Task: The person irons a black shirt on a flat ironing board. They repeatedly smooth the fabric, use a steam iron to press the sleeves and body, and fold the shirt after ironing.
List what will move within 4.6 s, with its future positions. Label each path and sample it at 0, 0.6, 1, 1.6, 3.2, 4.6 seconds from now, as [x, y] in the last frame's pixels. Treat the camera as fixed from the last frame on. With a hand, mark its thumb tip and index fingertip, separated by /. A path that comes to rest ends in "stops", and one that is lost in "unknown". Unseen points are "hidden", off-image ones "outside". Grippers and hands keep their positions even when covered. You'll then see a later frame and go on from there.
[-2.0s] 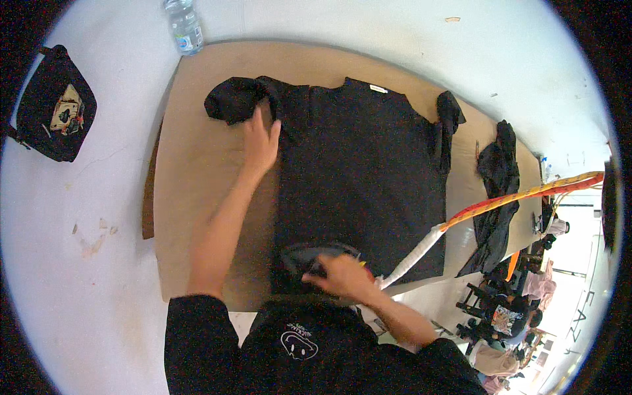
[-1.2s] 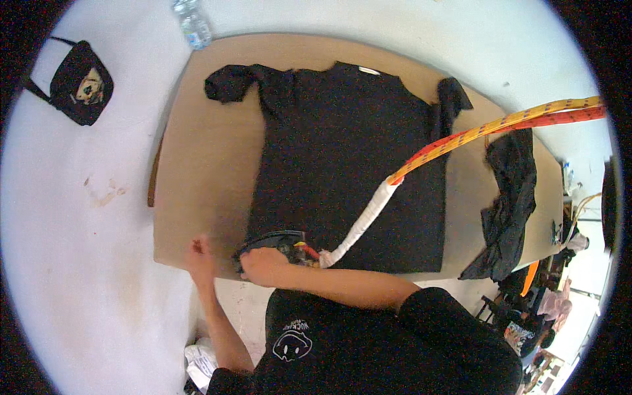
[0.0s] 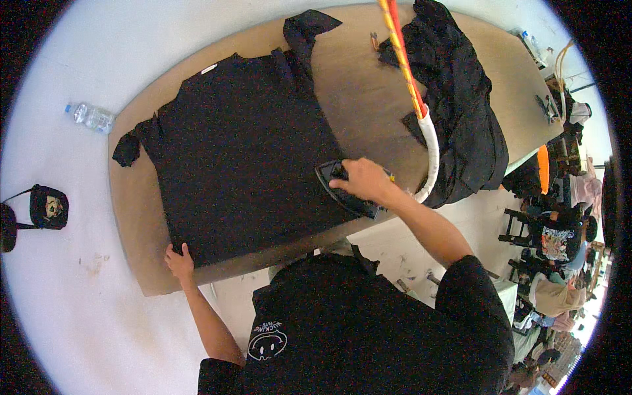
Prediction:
black steam iron: [348, 190] [283, 96] stops
black long-sleeve shirt: [247, 158] [251, 156] [259, 234] [300, 271] [437, 381] hidden
black long-sleeve shirt: [456, 114] [456, 114] [456, 114] [456, 114] [456, 114] [413, 169]
left hand: [184, 245]/[167, 244] [196, 239]/[186, 235] [201, 314]/[195, 308] [224, 229]/[220, 222] [367, 138]/[366, 110] [367, 136]/[350, 135]
right hand: [332, 184]/[349, 172] [351, 163]/[365, 158] [355, 273]/[365, 253] [338, 312]/[347, 308] [429, 240]/[439, 237] [370, 230]/[361, 223]

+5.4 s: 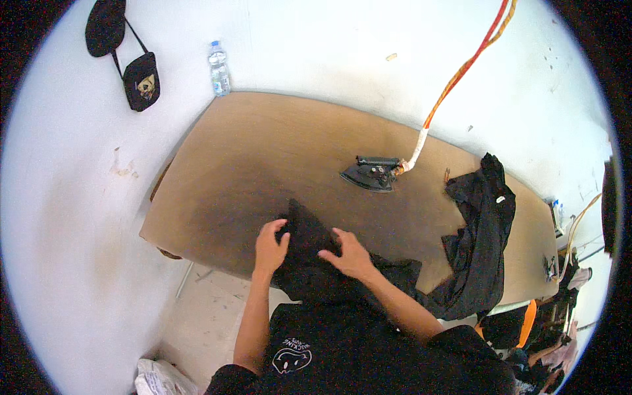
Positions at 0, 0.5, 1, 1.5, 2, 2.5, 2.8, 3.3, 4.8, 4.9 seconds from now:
black long-sleeve shirt: [321, 262] [338, 279] [365, 289] [390, 301] [393, 294] [374, 301] [329, 311] [300, 318] [286, 327] [267, 334]
left hand: [286, 236]/[281, 223] [325, 258]/[324, 243] [360, 275]/[354, 272] [409, 310]/[402, 311] [438, 324]/[437, 310] [388, 345]/[373, 345] [336, 366]/[323, 366] [319, 370]/[307, 372] [204, 346]/[200, 335] [146, 367]/[150, 352]
right hand: [326, 254]/[337, 234] [345, 280]/[348, 271] [391, 304]/[392, 294] [441, 294]/[448, 279] [431, 323]/[429, 314] [412, 311]/[425, 287] [340, 357]/[340, 336] [340, 340]/[330, 332] [397, 339]/[391, 321] [407, 319]/[405, 306]

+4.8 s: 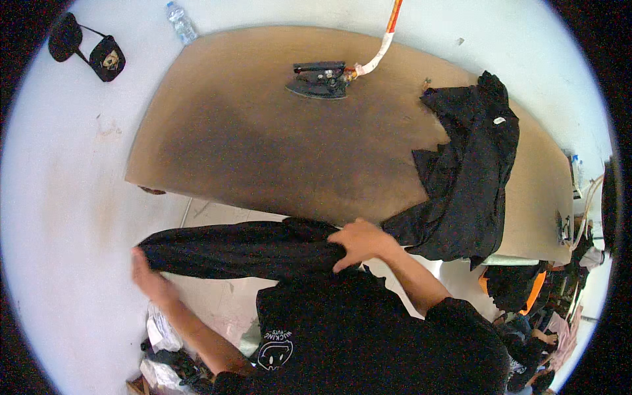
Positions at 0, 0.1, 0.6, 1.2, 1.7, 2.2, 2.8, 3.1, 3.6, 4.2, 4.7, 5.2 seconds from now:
black steam iron: [319, 81] [319, 81] [319, 81] [319, 81] [319, 81] [319, 81] [319, 87] [337, 94] [304, 152] [252, 131] [246, 128] [315, 144]
black long-sleeve shirt: [252, 250] [231, 257] [231, 186] [243, 184] [249, 166] [234, 166] [234, 166] [234, 166] [234, 166] [230, 167] [208, 154] [240, 157]
left hand: [135, 251]/[140, 244] [97, 270]/[104, 261] [177, 120]/[174, 126] [171, 114]/[171, 119] [211, 123]/[204, 118] [257, 160]/[250, 146] [250, 167]/[246, 149] [238, 169]/[235, 149] [228, 176]/[227, 149] [205, 117]/[202, 122] [223, 114]/[219, 100] [175, 134]/[169, 134]
right hand: [337, 267]/[335, 245] [355, 245]/[356, 229] [388, 165]/[396, 154] [403, 123]/[406, 126] [393, 150]/[397, 156] [367, 129]/[373, 117] [296, 78]/[304, 65] [319, 89]/[329, 81] [273, 157]/[289, 148] [223, 132]/[243, 124] [218, 137]/[233, 128] [295, 131]/[319, 134]

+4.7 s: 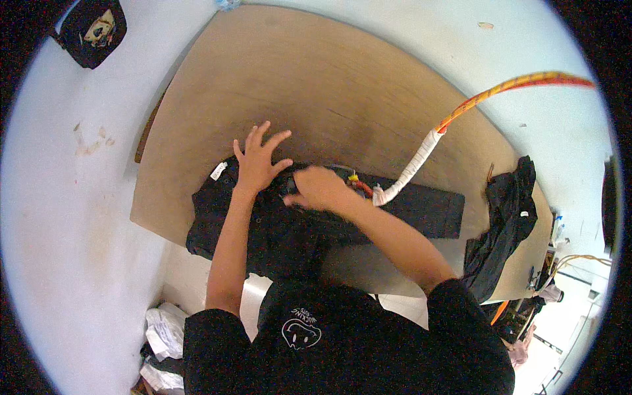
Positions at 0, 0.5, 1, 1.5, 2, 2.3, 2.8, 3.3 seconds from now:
black steam iron: [321, 193] [389, 221] [452, 194] [472, 200] stops
black long-sleeve shirt: [272, 225] [292, 206] [362, 205] [406, 262] [445, 324] [471, 380] [387, 238] [354, 239]
left hand: [283, 157]/[278, 134] [203, 171]/[191, 165] [321, 195]/[301, 186] [405, 281]/[410, 270] [336, 342]/[341, 329] [271, 313]/[285, 302] [194, 176]/[189, 173] [182, 201]/[177, 203]
right hand: [287, 205]/[304, 189] [380, 211]/[394, 210] [453, 178]/[461, 179] [422, 266]/[430, 254] [500, 385]/[510, 372] [541, 381]/[552, 366] [431, 181]/[438, 181] [427, 177]/[433, 174]

